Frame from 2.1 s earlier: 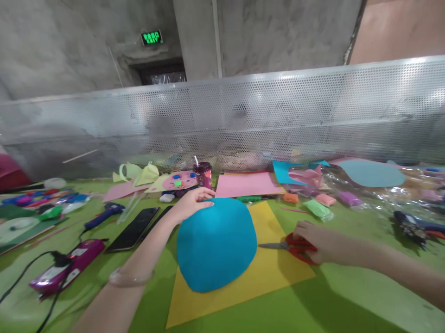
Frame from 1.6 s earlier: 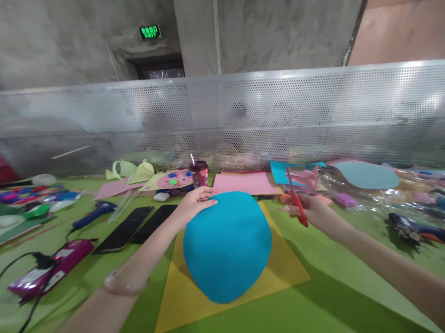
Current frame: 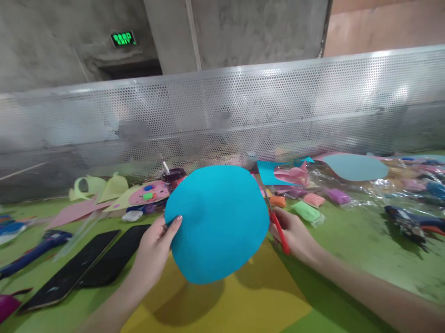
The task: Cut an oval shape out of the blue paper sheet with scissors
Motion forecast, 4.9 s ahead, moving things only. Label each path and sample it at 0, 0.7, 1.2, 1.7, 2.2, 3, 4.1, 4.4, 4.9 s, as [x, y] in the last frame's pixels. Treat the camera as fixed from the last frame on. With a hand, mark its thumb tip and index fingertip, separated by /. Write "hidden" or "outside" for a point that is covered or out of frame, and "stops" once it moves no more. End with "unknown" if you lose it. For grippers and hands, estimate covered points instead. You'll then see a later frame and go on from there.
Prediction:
blue paper oval: [217, 223] [217, 224] [220, 228] [217, 228] [217, 230] [217, 233] [213, 234] [213, 238] [210, 242]
left hand: [181, 217]/[183, 208] [182, 218]/[185, 210] [185, 218]/[187, 214] [183, 217]/[182, 213] [182, 217]/[181, 212] [180, 217]/[179, 214] [177, 216]/[177, 213] [176, 216]/[177, 213] [173, 216]/[174, 215]
right hand: [269, 224]/[270, 227] [267, 231]/[270, 230] [265, 226]/[265, 229] [266, 230]/[266, 233] [263, 228]/[267, 233] [261, 228]/[261, 231] [261, 232]/[267, 236] [261, 230]/[268, 236] [265, 234]/[267, 236]

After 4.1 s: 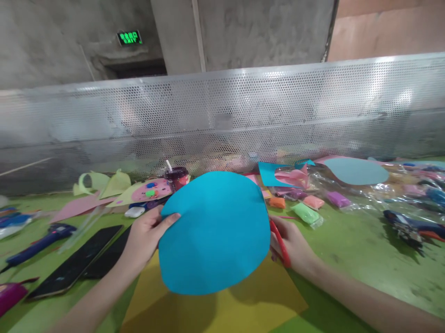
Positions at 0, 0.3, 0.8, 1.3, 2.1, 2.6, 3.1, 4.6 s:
blue paper oval: [214, 232] [214, 235] [211, 239] [207, 242] [205, 243] [215, 285] [223, 229] [211, 216]
red-handled scissors: [271, 224] [271, 225] [269, 223] [267, 225] [277, 216] [263, 239] [280, 217] [267, 227]
left hand: [180, 213]/[180, 211] [179, 213]/[180, 211] [176, 213]/[176, 213] [173, 212]/[171, 216] [178, 208]/[181, 206] [196, 236]/[201, 238] [193, 218]/[192, 226] [180, 212]/[185, 216]
right hand: [260, 231]/[266, 236] [261, 229]/[267, 236] [264, 233]/[266, 236] [263, 235]/[267, 238] [265, 217]/[272, 228] [251, 245]/[265, 245] [262, 219]/[272, 229] [263, 241]/[267, 241]

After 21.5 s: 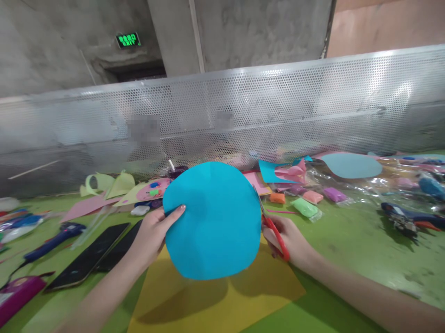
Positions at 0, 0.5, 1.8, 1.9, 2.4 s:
blue paper oval: [213, 221] [215, 251] stops
red-handled scissors: [266, 219] [274, 213] [268, 223] stops
left hand: [185, 204]/[189, 202] [192, 213]/[197, 211] [191, 216]/[197, 213] stops
right hand: [263, 230]/[264, 234] [265, 221]/[271, 225] [266, 233]/[267, 235] [265, 233]/[268, 235] [267, 230]/[272, 233]

